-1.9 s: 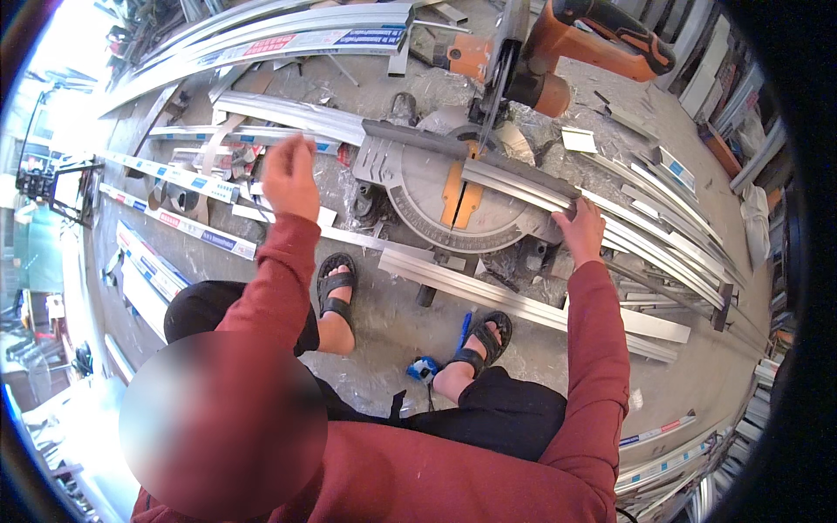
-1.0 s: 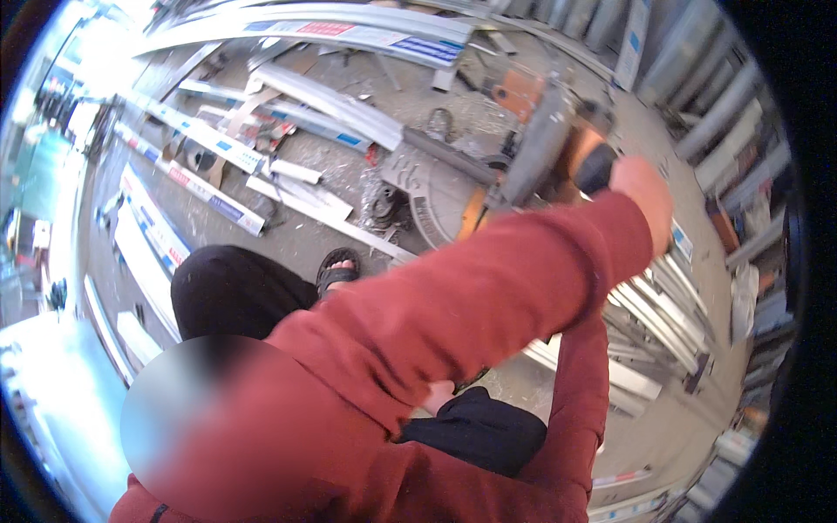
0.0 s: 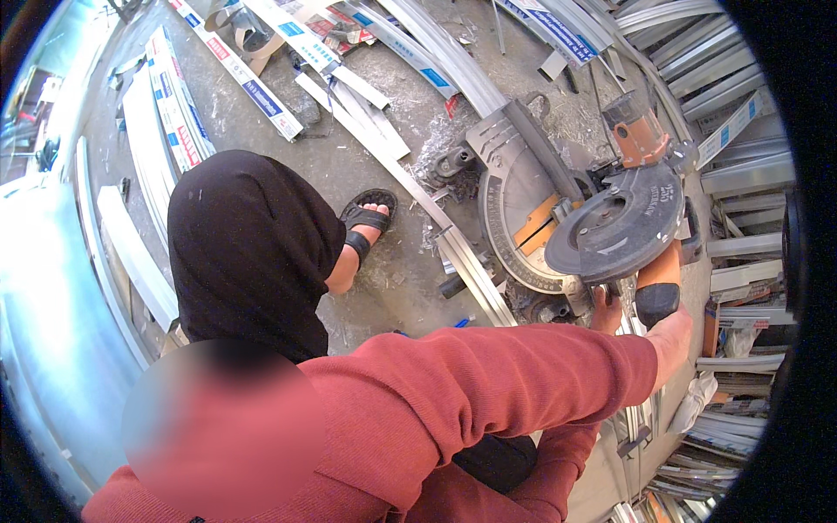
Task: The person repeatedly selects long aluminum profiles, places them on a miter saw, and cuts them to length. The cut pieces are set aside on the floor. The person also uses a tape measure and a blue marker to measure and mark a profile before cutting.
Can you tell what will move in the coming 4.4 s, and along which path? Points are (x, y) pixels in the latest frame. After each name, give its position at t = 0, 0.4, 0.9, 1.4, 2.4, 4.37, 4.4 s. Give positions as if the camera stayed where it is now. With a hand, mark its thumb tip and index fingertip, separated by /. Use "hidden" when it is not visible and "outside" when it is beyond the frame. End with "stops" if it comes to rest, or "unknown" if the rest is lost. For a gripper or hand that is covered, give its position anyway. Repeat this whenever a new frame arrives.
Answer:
orange and grey miter saw head: (620, 222) (625, 215) (615, 215) (614, 216) (607, 218) (670, 180) (670, 180)
silver aluminum profile: (632, 418) (634, 413) (633, 409) (632, 409) (637, 404) (604, 346) (606, 354)
left hand: (649, 344)/(655, 335) (666, 346)/(670, 334) (650, 342)/(655, 333) (648, 353)/(657, 332) (612, 311)/(626, 311) (482, 382)/(485, 356) (486, 383)/(489, 353)
right hand: (598, 285)/(600, 288) (595, 281)/(602, 290) (593, 287)/(603, 288) (591, 289)/(605, 289) (590, 294)/(605, 289) (580, 337)/(599, 325) (582, 344)/(602, 330)

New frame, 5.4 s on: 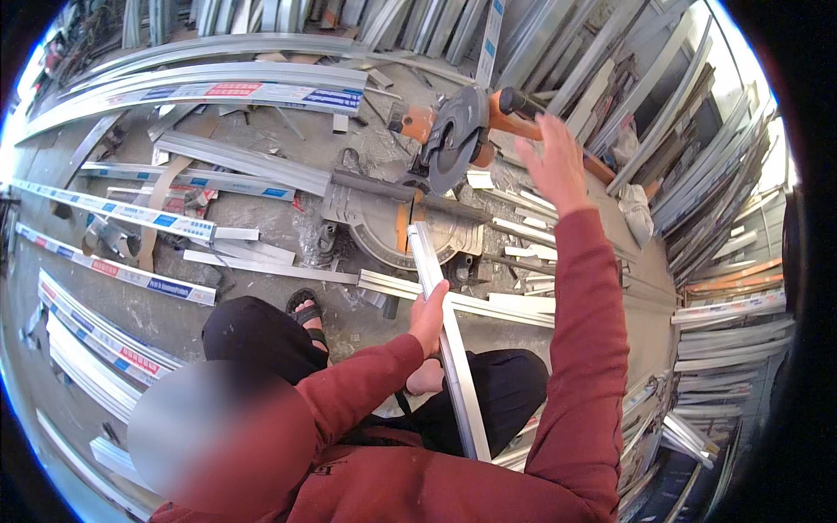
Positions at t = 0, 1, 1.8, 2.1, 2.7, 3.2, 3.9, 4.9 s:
orange and grey miter saw head: (458, 135) (454, 170) (453, 173) (453, 173) (452, 175) (457, 173) (459, 136) (459, 136)
silver aluminum profile: (452, 346) (441, 360) (442, 355) (442, 354) (444, 350) (444, 358) (201, 307) (117, 389)
left hand: (445, 282)/(447, 290) (445, 297)/(446, 316) (450, 288)/(449, 308) (450, 288)/(449, 305) (452, 284)/(450, 300) (450, 302)/(449, 313) (96, 224)/(120, 219) (151, 365)/(150, 365)
right hand: (521, 145)/(543, 120) (493, 158)/(510, 179) (494, 169)/(506, 184) (494, 170)/(507, 184) (493, 172)/(507, 185) (507, 159)/(519, 169) (467, 423)/(473, 399) (199, 432)/(186, 405)

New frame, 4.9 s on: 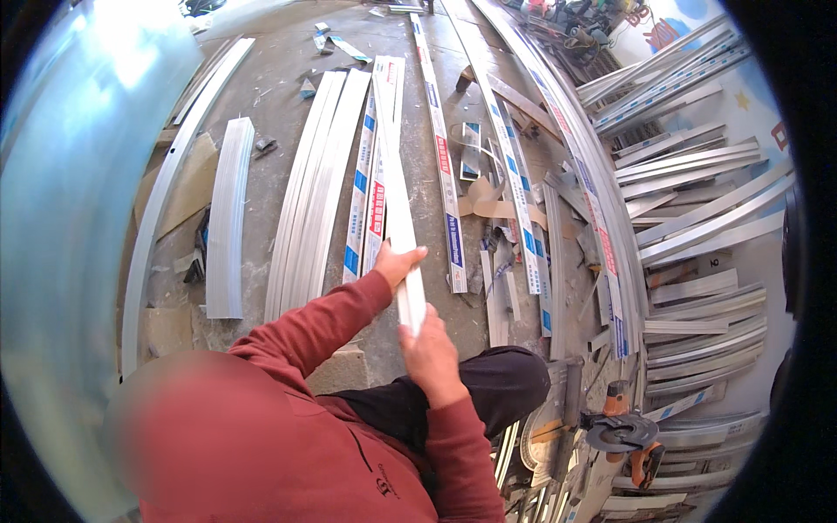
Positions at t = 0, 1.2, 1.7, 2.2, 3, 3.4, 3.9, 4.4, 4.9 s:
orange and grey miter saw head: (621, 433) (621, 433) (621, 433) (621, 433) (621, 433) (624, 436) (606, 436) (597, 434) (592, 435)
grooved silver aluminum profile with label film: (505, 458) (485, 484) (506, 424) (545, 372) (562, 328) (562, 330) (561, 326) stops
left hand: (424, 250)/(412, 243) (517, 383)/(534, 379) (510, 336)/(523, 338) (536, 352)/(548, 352) (559, 366)/(558, 347) (558, 362)/(559, 350) (556, 352)/(558, 340) stops
right hand: (410, 332)/(428, 313) (493, 468)/(487, 464) (500, 504)/(497, 489) (532, 466)/(525, 452) (505, 519)/(504, 516) (651, 472)/(658, 474) (621, 462)/(609, 475) (607, 464)/(600, 470) (597, 464)/(589, 473)

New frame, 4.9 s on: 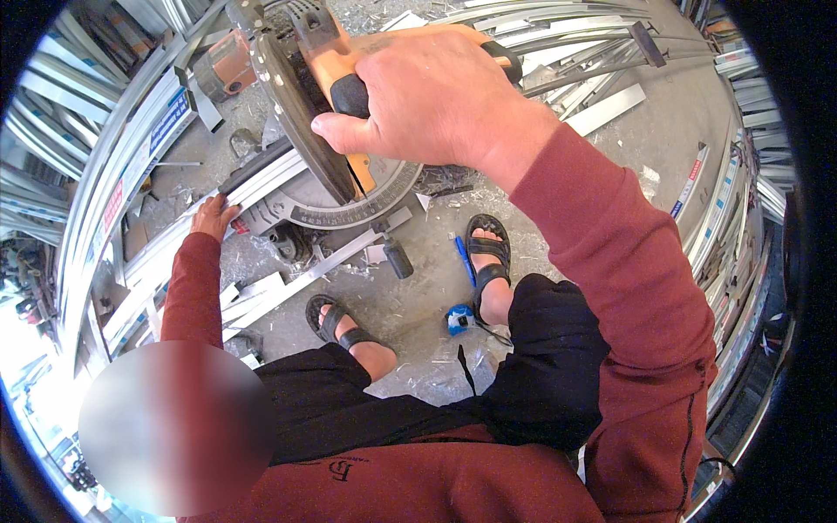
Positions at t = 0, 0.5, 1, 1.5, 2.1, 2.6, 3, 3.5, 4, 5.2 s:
orange and grey miter saw head: (307, 105) (310, 110) (303, 95) (259, 33) (259, 33) (259, 33) (259, 33) (259, 33) (269, 44) (284, 67)
grooved silver aluminum profile with label film: (203, 220) (203, 220) (204, 223) (202, 261) hidden (113, 509) outside (435, 348) (446, 319) (449, 332)
left hand: (236, 208)/(226, 200) (237, 209)/(226, 200) (238, 210)/(228, 200) (230, 245)/(218, 223) unknown
right hand: (335, 130)/(384, 103) (340, 130)/(392, 97) (320, 111)/(387, 81) outside (721, 143)/(688, 133) unknown

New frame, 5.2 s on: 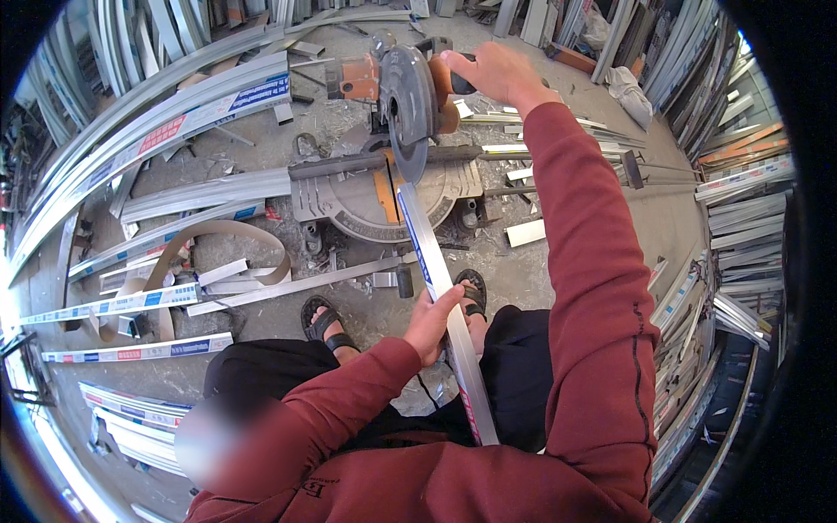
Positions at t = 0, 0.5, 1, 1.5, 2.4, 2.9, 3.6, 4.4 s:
orange and grey miter saw head: (411, 107) (409, 106) (409, 108) (398, 84) stops
grooved silver aluminum profile with label film: (455, 324) (452, 324) (450, 323) (328, 415) outside outside (220, 479) (174, 466)
curled brown paper strip: (235, 229) (235, 229) (235, 229) (235, 229) (235, 229) (235, 229) (235, 229) (201, 232)
left hand: (460, 286)/(459, 288) (462, 285)/(459, 287) (463, 283)/(458, 287) (405, 249)/(409, 255) (142, 429)/(148, 419) (198, 446)/(201, 442) (255, 441)/(247, 450) (201, 296)/(192, 298)
right hand: (445, 59)/(483, 78) (446, 63)/(483, 81) (446, 62)/(482, 78) (441, 216)/(447, 209) (353, 488)/(302, 453) (256, 497)/(235, 475) (276, 457)/(269, 457) (354, 350)/(356, 364)

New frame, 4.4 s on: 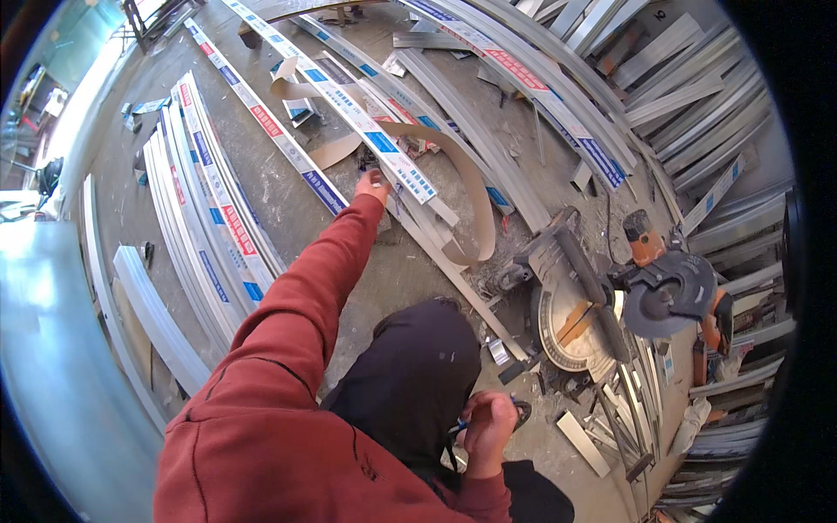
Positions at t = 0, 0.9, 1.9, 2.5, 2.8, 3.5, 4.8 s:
long white profile with light blue labels: (333, 94) (333, 94) (333, 94) (333, 94) (333, 94) (340, 80) (444, 261)
curled brown paper strip: (451, 154) (497, 239) (474, 214) stops
left hand: (386, 182)/(376, 170) (465, 288)/(468, 281) unknown
right hand: (502, 400)/(481, 403) (502, 354)/(509, 337) (474, 435)/(478, 421) (471, 440)/(478, 425) (470, 435)/(475, 423) (482, 396)/(481, 391) (556, 413)/(550, 408)

